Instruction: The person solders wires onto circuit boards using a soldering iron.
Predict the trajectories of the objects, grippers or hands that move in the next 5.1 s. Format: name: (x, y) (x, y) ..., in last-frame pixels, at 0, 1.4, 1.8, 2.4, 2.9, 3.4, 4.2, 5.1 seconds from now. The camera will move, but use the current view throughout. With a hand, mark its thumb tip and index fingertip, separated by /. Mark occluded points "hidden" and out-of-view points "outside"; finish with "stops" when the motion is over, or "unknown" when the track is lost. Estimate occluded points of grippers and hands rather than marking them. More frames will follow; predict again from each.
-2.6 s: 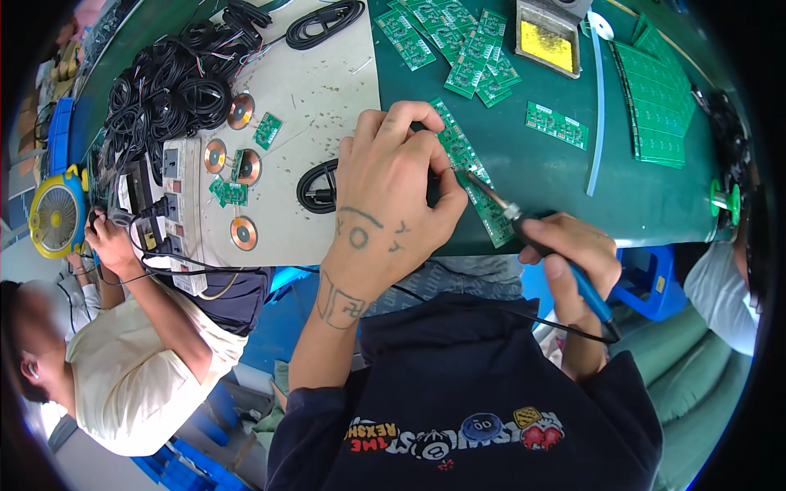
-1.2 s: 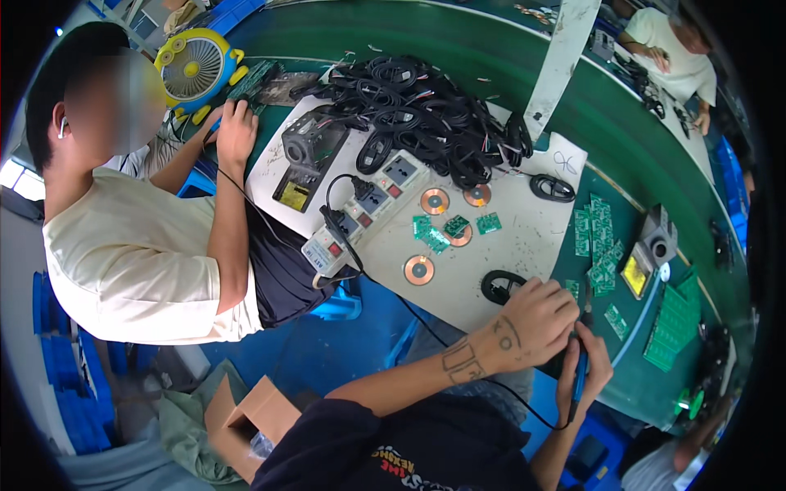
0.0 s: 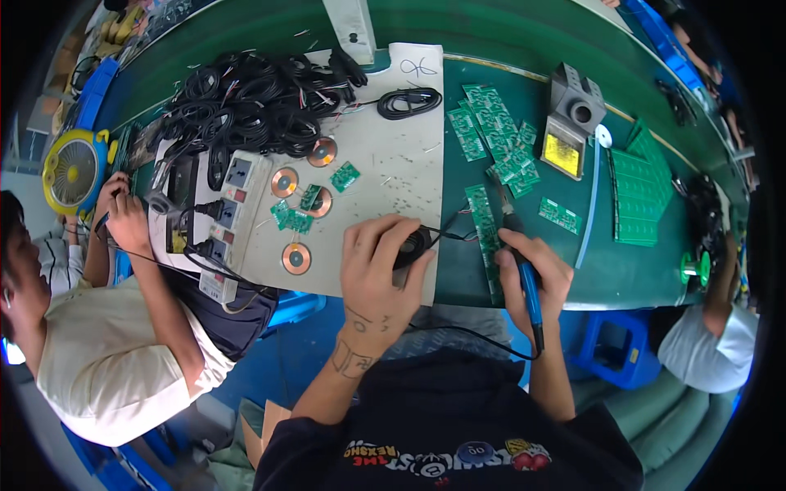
blue-handled soldering iron: (516, 238) (512, 237) (518, 236) (517, 227) (523, 232) (544, 231) (495, 272) (512, 267)
long green circuit board strip: (485, 239) (476, 224) (477, 228) (472, 222) (470, 239) stops
coiled black cable: (407, 245) (376, 234) stops
coiled black cable: (409, 102) (409, 102) (409, 102) (409, 102) (440, 117) (403, 326) (391, 351) (407, 342)
left hand: (423, 256)/(419, 223) (525, 398)/(508, 423) (518, 367)/(493, 408) (513, 298)/(494, 313) (428, 118)/(429, 103) (423, 350)/(391, 361) (434, 342)/(431, 327) (455, 342)/(453, 331)
right hand: (507, 256)/(502, 234) (481, 286)/(491, 259) (485, 282)/(495, 254) (494, 275)/(504, 253) (498, 264)/(507, 249) (509, 265)/(516, 251) (451, 316)/(470, 322) (462, 329)/(487, 316)

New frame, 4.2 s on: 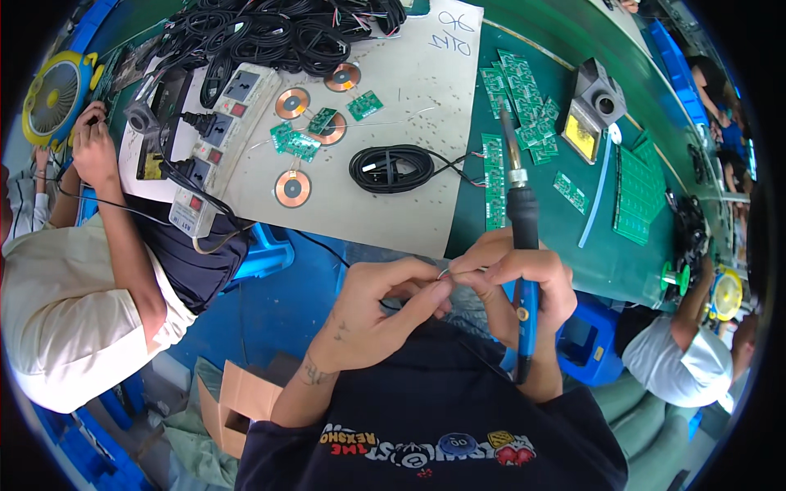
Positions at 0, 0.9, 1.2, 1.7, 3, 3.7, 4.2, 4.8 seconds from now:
blue-handled soldering iron: (523, 223) (537, 222) (538, 219) (529, 213) (539, 209) (513, 218) (529, 220) (530, 216)
coiled black cable: (395, 302) (412, 293) (408, 299) (398, 307) (403, 316) (411, 293) (425, 288) (420, 281)
left hand: (439, 297)/(438, 280) (461, 300)/(460, 288) (458, 293)/(453, 285) (453, 293)/(451, 283) (451, 312)/(453, 303) (445, 296)/(447, 285) (456, 296)/(461, 280) (451, 288)/(454, 271)
right hand: (465, 267)/(497, 272) (474, 284)/(510, 268) (471, 282)/(506, 270) (470, 286)/(508, 269) (485, 277)/(527, 272) (461, 282)/(500, 274) (464, 273)/(498, 276) (461, 271)/(499, 269)

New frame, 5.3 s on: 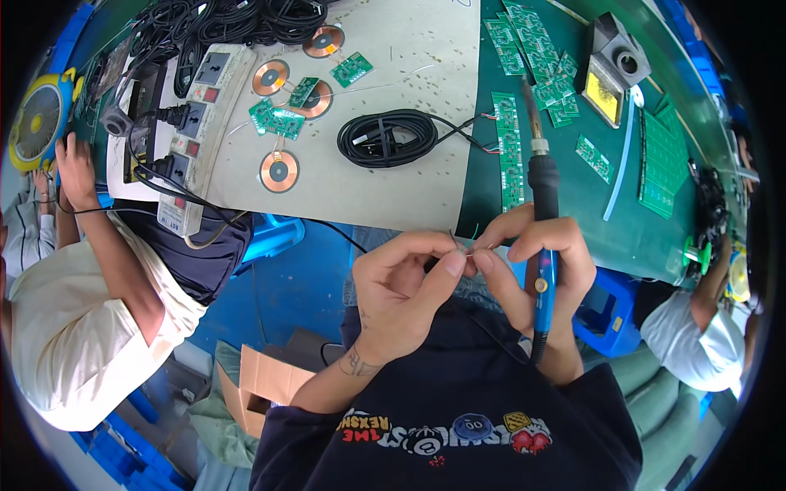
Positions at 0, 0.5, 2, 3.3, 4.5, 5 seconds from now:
blue-handled soldering iron: (544, 190) (533, 178) (534, 184) (509, 134) (539, 152) (568, 226)
coiled black cable: (430, 264) (425, 268) (428, 264) (380, 236) (376, 233) (456, 235)
left hand: (459, 264)/(459, 252) (460, 268)/(461, 260) (454, 263)/(452, 248) (408, 219)/(403, 209) (408, 213)/(404, 205) (480, 213)/(491, 214)
right hand: (475, 260)/(513, 257) (469, 252)/(501, 242) (475, 262)/(525, 239) (503, 148)/(498, 114) (539, 168)/(529, 142) (536, 249)/(541, 229)

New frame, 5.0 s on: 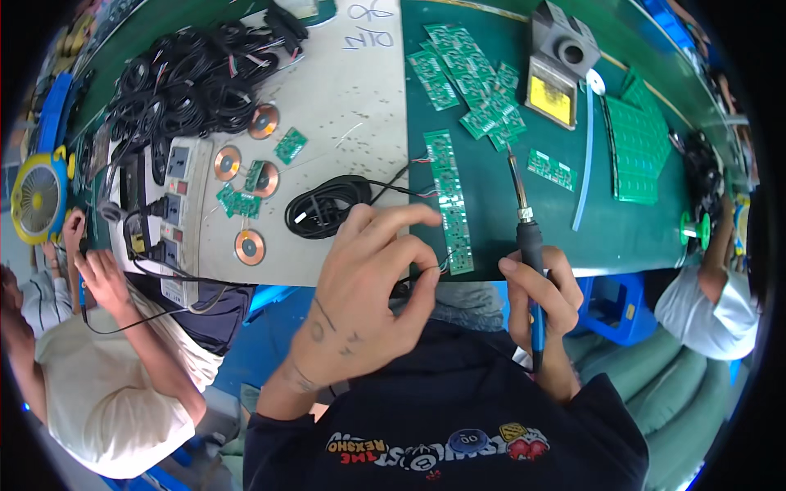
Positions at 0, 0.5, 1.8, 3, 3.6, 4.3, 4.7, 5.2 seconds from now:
blue-handled soldering iron: (531, 249) (517, 239) (508, 300) (488, 289) (488, 285) (494, 287) (491, 287) (509, 282)
coiled black cable: (402, 288) hidden (342, 284) stops
left hand: (424, 263)/(431, 264) (405, 251)/(412, 252) (398, 224)/(390, 231) (402, 224)/(394, 229) (402, 223)/(394, 228) (400, 222)/(392, 226) stops
right hand: (503, 276)/(500, 260) (482, 268)/(488, 254) (479, 310)/(480, 300) (482, 305)/(477, 293) (484, 304)/(477, 295) (488, 306)/(481, 295) (485, 306)/(477, 296) (497, 306)/(491, 293)

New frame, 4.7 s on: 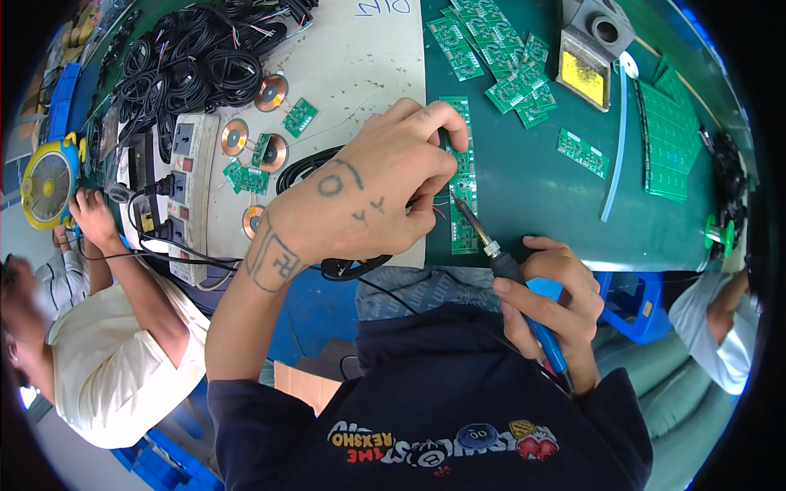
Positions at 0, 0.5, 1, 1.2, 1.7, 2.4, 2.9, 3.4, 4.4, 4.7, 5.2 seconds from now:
blue-handled soldering iron: (511, 275) (530, 272) (553, 249) (533, 236) (511, 202) (523, 194) (514, 188) (553, 197) (575, 244) (565, 255) (539, 273)
long green circuit board strip: (463, 174) (463, 175) (460, 175) (460, 175) (460, 176) (471, 159) (472, 163) (482, 170) stops
coiled black cable: (354, 263) (355, 262) (354, 260) (355, 249) (355, 250) hidden hidden (363, 183) (337, 188) stops
left hand: (414, 197)/(407, 203) (415, 194)/(408, 201) (414, 196)/(406, 203) (411, 193)/(401, 207) (415, 194)/(410, 204) (455, 215)/(453, 208) (461, 214)/(459, 204) (468, 211)/(467, 200) (460, 204)/(465, 207) (461, 202)/(463, 204) (455, 202)/(464, 200)
right hand: (503, 296)/(495, 284) (515, 296)/(510, 283) (523, 277)/(531, 252) (501, 271)/(508, 245) (466, 231)/(481, 228) (476, 218)/(500, 223) (477, 225)/(492, 212) (501, 234)/(524, 215) (562, 266)/(570, 233) (551, 283)/(556, 248) (525, 303)/(523, 273)

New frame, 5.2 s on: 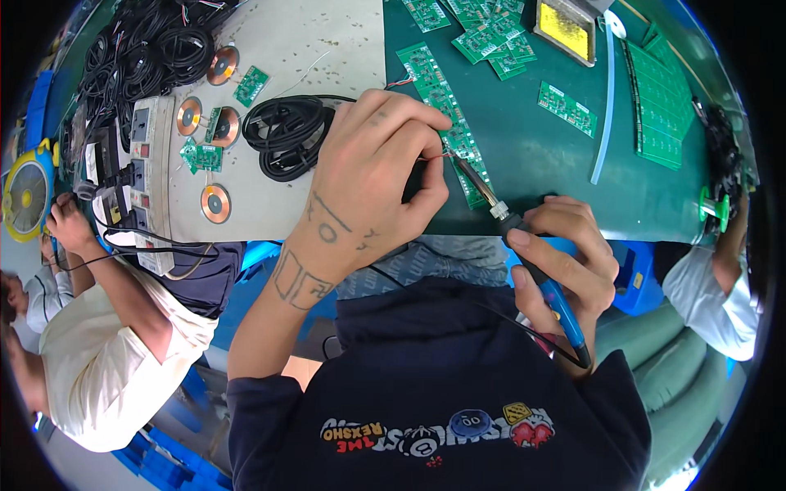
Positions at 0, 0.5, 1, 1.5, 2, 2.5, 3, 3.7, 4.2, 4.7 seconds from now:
blue-handled soldering iron: (522, 238) (510, 240) (551, 230) (551, 204) (546, 205) (527, 238) (514, 241) (516, 238) (520, 234) (559, 220)
right hand: (508, 272)/(503, 238) (501, 267)/(487, 246) (525, 265)/(531, 229) (527, 232)/(551, 185) (524, 237)/(546, 190) (513, 270)/(518, 231) (503, 271)/(500, 239) (504, 271)/(500, 239) (511, 271)/(506, 234) (536, 251)/(545, 212)

